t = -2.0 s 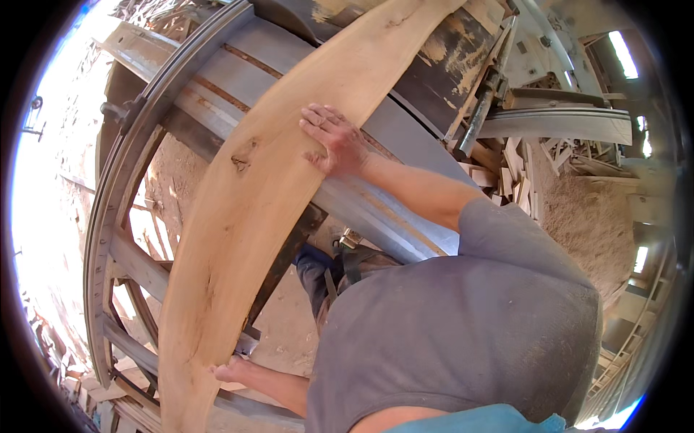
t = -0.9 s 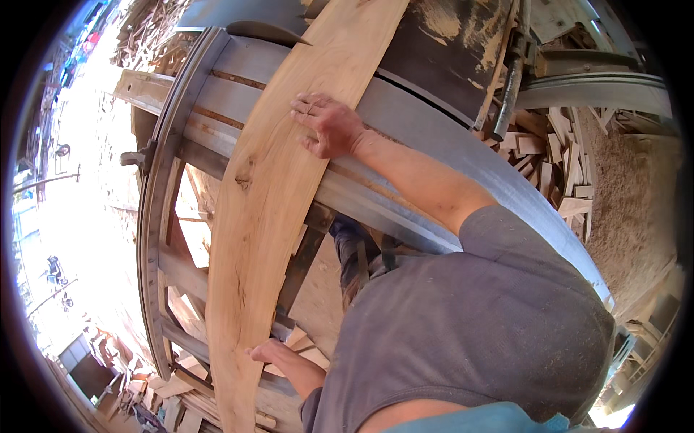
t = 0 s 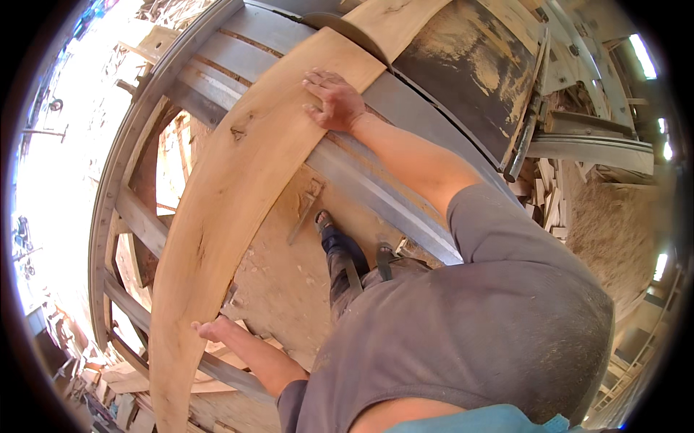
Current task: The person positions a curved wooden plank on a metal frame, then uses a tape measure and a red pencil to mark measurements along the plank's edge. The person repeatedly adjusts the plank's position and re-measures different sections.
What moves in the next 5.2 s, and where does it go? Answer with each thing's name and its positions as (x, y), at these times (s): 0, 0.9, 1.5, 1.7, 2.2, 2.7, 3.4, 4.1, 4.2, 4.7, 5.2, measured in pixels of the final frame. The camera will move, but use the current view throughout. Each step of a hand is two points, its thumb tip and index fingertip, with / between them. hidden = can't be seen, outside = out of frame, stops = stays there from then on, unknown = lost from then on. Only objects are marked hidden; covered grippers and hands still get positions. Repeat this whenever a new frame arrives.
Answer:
long curved wooden plank: (217, 216) (264, 347) (277, 381) (273, 326) (270, 331) outside (358, 413) (350, 425) (343, 426) (315, 421) (288, 409)
metal sliding saw table with frame: (369, 162) (376, 217) stops
left hand: (188, 320)/(195, 314) (239, 357)/(245, 349) (282, 383)/(282, 374) (277, 404)/(275, 404) (257, 422)/(251, 424) outside (300, 409)/(291, 407) (311, 395)/(294, 406) (308, 393)/(291, 405) (281, 401)/(273, 409) (318, 366)/(294, 362)
right hand: (309, 105)/(307, 82) (474, 164)/(481, 146) (515, 183)/(505, 185) (534, 181)/(522, 183) (588, 192)/(574, 182) (625, 206)/(613, 193) (584, 236)/(576, 217) (565, 233)/(556, 210) (561, 222)/(550, 196) (489, 312)/(486, 282) (360, 363)/(348, 347)

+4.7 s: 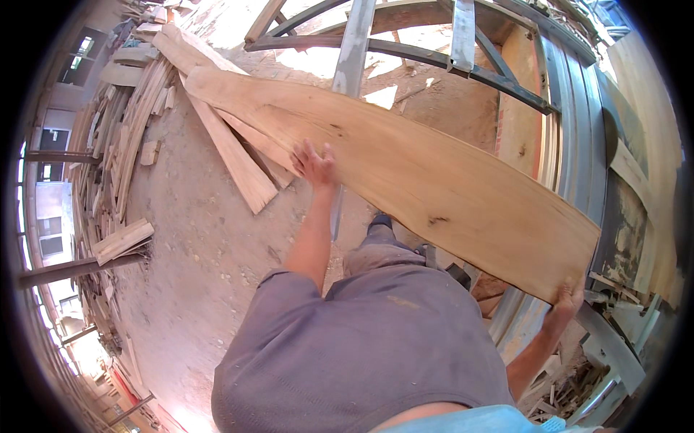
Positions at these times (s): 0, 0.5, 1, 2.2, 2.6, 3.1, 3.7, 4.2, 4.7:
long curved wooden plank: (390, 162) (400, 129) (391, 121) (391, 121) (391, 121) (391, 121) (391, 121) hidden hidden
short wooden board with a dark crack: (629, 171) (629, 171) (629, 171) (622, 175) (636, 214) (630, 219) (621, 216) (586, 171) (568, 145)
metal sliding saw table with frame: (573, 184) (573, 184) (579, 267) (589, 164) (591, 178) (573, 194) (583, 193) (601, 212) (612, 200)
left hand: (330, 145)/(306, 139) (467, 156)/(467, 132) (524, 113)/(515, 95) (529, 97)/(518, 99) (530, 98)/(519, 99) (523, 98)/(514, 97) (537, 145)/(528, 131) (515, 130)/(513, 128) (527, 121)/(523, 110)
right hand: (570, 279)/(578, 266) (470, 202)/(476, 187) (567, 303)/(565, 298) (624, 170)/(627, 167) (623, 214)/(626, 211) (608, 251)/(610, 260) (598, 263)/(594, 261) (554, 195)/(548, 196) (572, 180)/(571, 177)

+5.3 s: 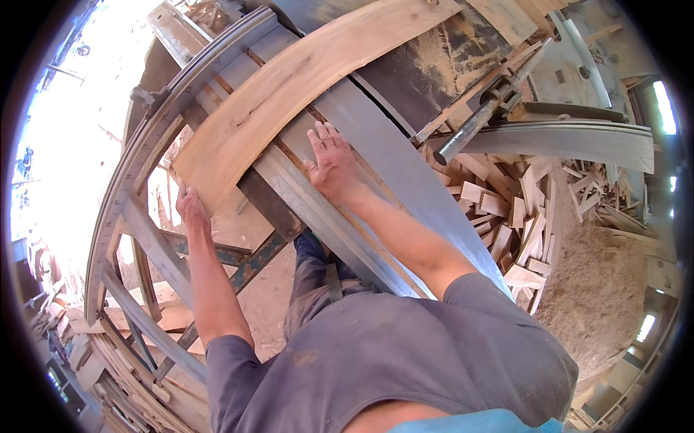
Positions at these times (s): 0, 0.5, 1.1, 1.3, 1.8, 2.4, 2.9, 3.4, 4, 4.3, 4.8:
short wooden board with a dark crack: (247, 119) (261, 115) (259, 110) (255, 116) (247, 112) (240, 98) (233, 83) (237, 99) (261, 146) (273, 158) (306, 188)
short wooden board with a bark edge: hidden hidden hidden hidden hidden hidden (348, 8) (348, 8) (349, 16) (388, 40) (428, 71)
metal sliding saw table with frame: (374, 179) (374, 179) (374, 179) (374, 179) (317, 154) (295, 135) (277, 117) (326, 140) stops
left hand: (191, 185)/(191, 175) (199, 176)/(203, 169) (204, 167)/(209, 166) (204, 167)/(209, 165) (202, 161)/(208, 160) (199, 145)/(204, 147) (190, 126)/(194, 129) (187, 148)/(194, 148) (195, 193)/(200, 193) (205, 202)/(210, 200) (239, 227)/(241, 225)
right hand: (310, 163)/(314, 131) (308, 151)/(315, 117) (294, 122)/(293, 102) (278, 102)/(277, 91) (273, 94)/(271, 83) (265, 83)/(264, 71) (251, 67)/(252, 56) (384, 79)/(382, 75) outside (378, 33)/(377, 21) (447, 92)/(457, 93)

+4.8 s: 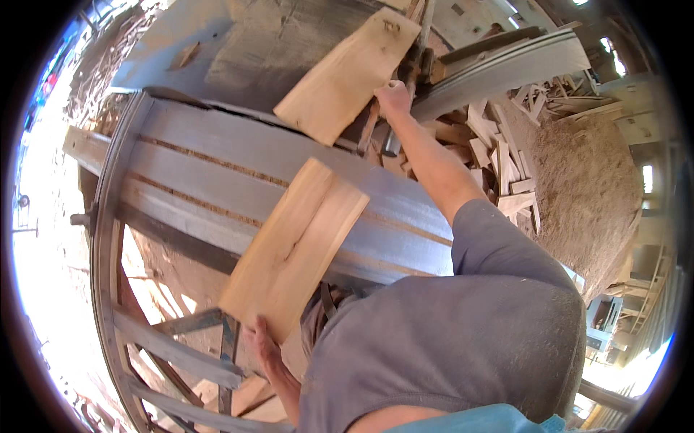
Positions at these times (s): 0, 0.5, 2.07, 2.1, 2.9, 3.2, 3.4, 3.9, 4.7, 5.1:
short wooden board with a dark crack: (295, 247) (318, 257) stops
short wooden board with a bark edge: (347, 76) (338, 83) (223, 186) (223, 185) (201, 184) (191, 182) (178, 180) (159, 177) (230, 218) (249, 222)
metal sliding saw table with frame: (369, 227) (369, 227) (369, 227) (369, 227) (288, 215) (279, 212) (268, 209) (247, 198) (425, 215) (425, 215)
left hand: (257, 313)/(256, 309) (249, 225)/(239, 219) (174, 284)/(176, 276) (173, 282)/(175, 274) (155, 271)/(158, 266) (147, 265)/(151, 259) (141, 261)/(145, 256) (129, 250)/(134, 246) (263, 323)/(252, 320) outside
right hand: (374, 87)/(382, 84) (363, 82)/(366, 87) (236, 204)/(220, 166) (234, 204)/(218, 165) unknown

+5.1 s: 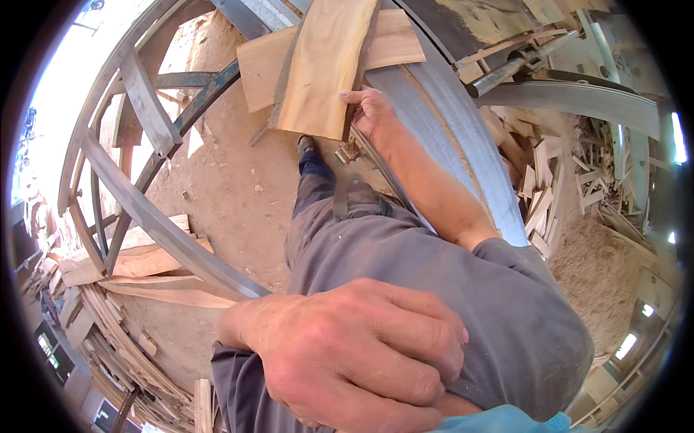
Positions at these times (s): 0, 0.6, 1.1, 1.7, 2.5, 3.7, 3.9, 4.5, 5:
long curved wooden plank: (173, 291) (173, 291) (173, 291) (173, 291) (173, 291) (173, 291) (173, 291) (174, 300) (175, 316)
short wooden board with a dark crack: (276, 65) (276, 65) (276, 65) (276, 65) (426, 181) hidden hidden hidden hidden
short wooden board with a bark edge: (327, 60) (379, 73) (392, 83) (422, 160) (500, 328) hidden hidden hidden hidden
left hand: (434, 428)/(438, 407) (294, 403)/(297, 388) (246, 389)/(256, 380) (332, 118)/(331, 78) (375, 200)/(391, 158) (310, 362)/(300, 350) (265, 368)/(254, 357) (213, 345)/(214, 335) (171, 317)/(177, 310)
right hand: (343, 91)/(339, 84) (418, 113)/(412, 109) (426, 127)/(422, 121) (450, 222)/(451, 218) (486, 352)/(486, 353) (514, 259)/(514, 260) (490, 261)/(498, 252) (256, 259)/(257, 242) (309, 342)/(316, 319)

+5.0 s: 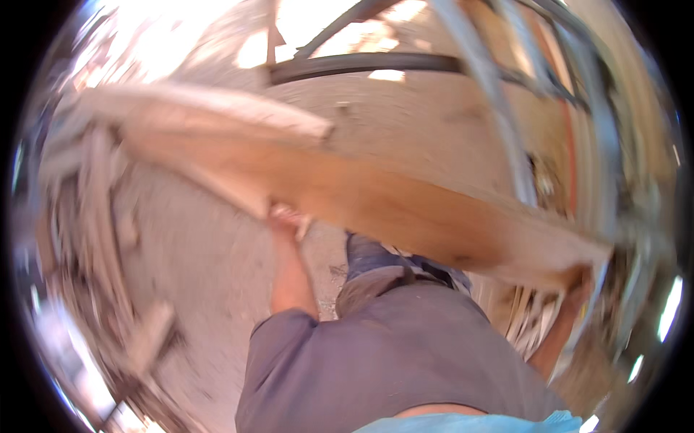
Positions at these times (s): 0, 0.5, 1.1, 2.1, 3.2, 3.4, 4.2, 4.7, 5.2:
long curved wooden plank: (358, 197) (485, 218) (520, 194) (407, 199) (434, 232) (449, 237) (457, 184) (473, 102) (473, 102)
metal sliding saw table with frame: (596, 162) (596, 162) (596, 162) (596, 162) (596, 162) (596, 162) (596, 162) (596, 162) (583, 230)
left hand: (268, 198)/(279, 196) (276, 195)/(283, 186) (354, 229)/(346, 232) (286, 191)/(296, 190) (283, 190)/(288, 190) (268, 192)/(274, 192) (291, 122)/(300, 121) (452, 203)/(447, 202) (466, 193)/(460, 192)
right hand: (586, 272)/(583, 263) (627, 259)/(621, 254) (557, 269)/(560, 265) (410, 167)/(408, 151) (398, 250)/(401, 226) (408, 253)/(412, 233) (526, 233)/(527, 214) (569, 201)/(578, 189) (496, 239)/(503, 235)

